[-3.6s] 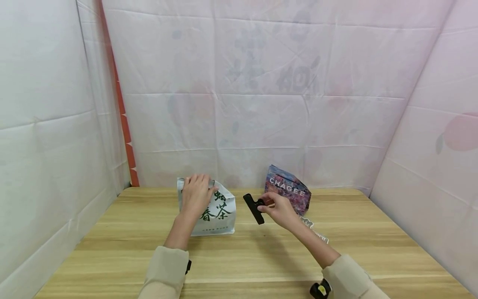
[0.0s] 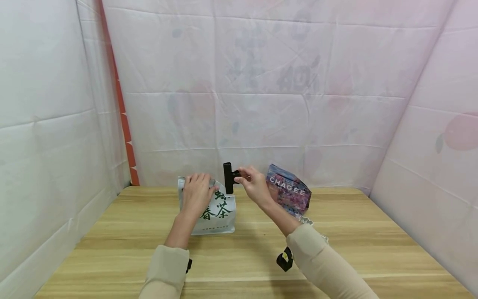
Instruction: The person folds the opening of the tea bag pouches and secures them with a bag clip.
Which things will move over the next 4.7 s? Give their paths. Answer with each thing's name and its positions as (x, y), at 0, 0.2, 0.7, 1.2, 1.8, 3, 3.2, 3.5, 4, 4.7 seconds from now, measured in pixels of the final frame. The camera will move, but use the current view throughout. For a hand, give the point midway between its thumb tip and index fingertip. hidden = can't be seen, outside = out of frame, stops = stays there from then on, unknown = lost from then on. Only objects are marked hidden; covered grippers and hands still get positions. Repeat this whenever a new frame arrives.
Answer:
black bag clip: (230, 178) (229, 183) (228, 186) (226, 186) (226, 185) (222, 186) (223, 187) (223, 187) (222, 187) (217, 187)
left hand: (220, 187) (221, 187) (222, 188) (222, 188) (194, 183) (195, 188) (196, 192) (200, 203) (197, 202) (190, 200)
right hand: (241, 177) (241, 182) (239, 184) (236, 185) (236, 183) (232, 183) (235, 194) (235, 202) (233, 203) (228, 203)

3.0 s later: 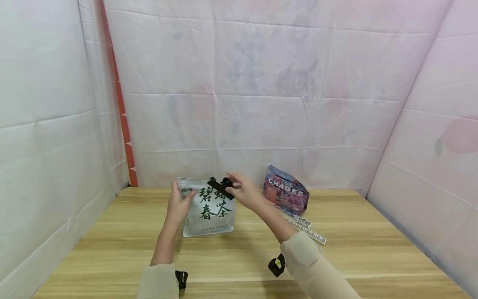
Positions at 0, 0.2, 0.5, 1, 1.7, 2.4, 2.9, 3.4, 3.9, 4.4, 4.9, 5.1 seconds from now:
colorful CHAGEE tea pouch: (285, 191) (285, 191) (285, 191) (285, 191) (285, 191) (285, 191) (286, 192) (286, 191) (284, 191) (276, 195) (273, 198) (266, 199)
left hand: (194, 189) (195, 193) (200, 203) (196, 203) (190, 201) (185, 183) (240, 182) (273, 194) (266, 195) (265, 197) (262, 196) (255, 196)
right hand: (232, 184) (235, 195) (234, 202) (232, 204) (227, 203) (249, 200) (309, 191) (313, 195) (310, 197) (301, 196) (296, 197) (290, 198)

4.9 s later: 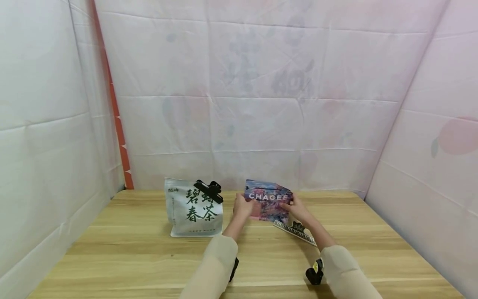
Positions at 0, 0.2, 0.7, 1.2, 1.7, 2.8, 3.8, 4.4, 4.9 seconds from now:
colorful CHAGEE tea pouch: (268, 201) (262, 202) (254, 203) (255, 205) (259, 209) (261, 216) stops
left hand: (257, 199) (250, 198) (241, 198) (242, 198) (247, 201) (250, 206) (267, 196) (277, 202) (279, 201)
right hand: (292, 200) (286, 200) (277, 202) (279, 204) (283, 208) (287, 213) (289, 201) (288, 203) (285, 206)

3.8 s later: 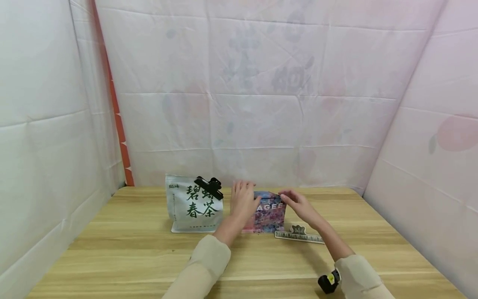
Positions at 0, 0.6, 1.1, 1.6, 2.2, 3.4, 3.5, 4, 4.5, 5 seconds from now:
left hand: (266, 193) (276, 198) (278, 197) (281, 201) stops
right hand: (289, 197) (287, 200) (285, 202) (283, 204) (284, 205) stops

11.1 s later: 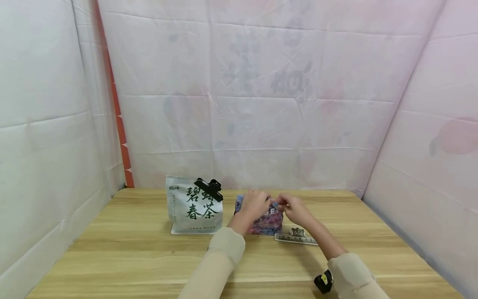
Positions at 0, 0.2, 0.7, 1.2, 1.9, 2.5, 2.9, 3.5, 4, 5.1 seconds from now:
white piano-key bag clip: (298, 238) (298, 238) (298, 238) (298, 238) (298, 238) (298, 238) (298, 238) (298, 238) (298, 238) (306, 230)
right hand: (286, 208) (287, 208) (286, 208) (286, 209) (285, 210) (287, 209) (287, 209) (291, 207) (303, 236) (315, 228)

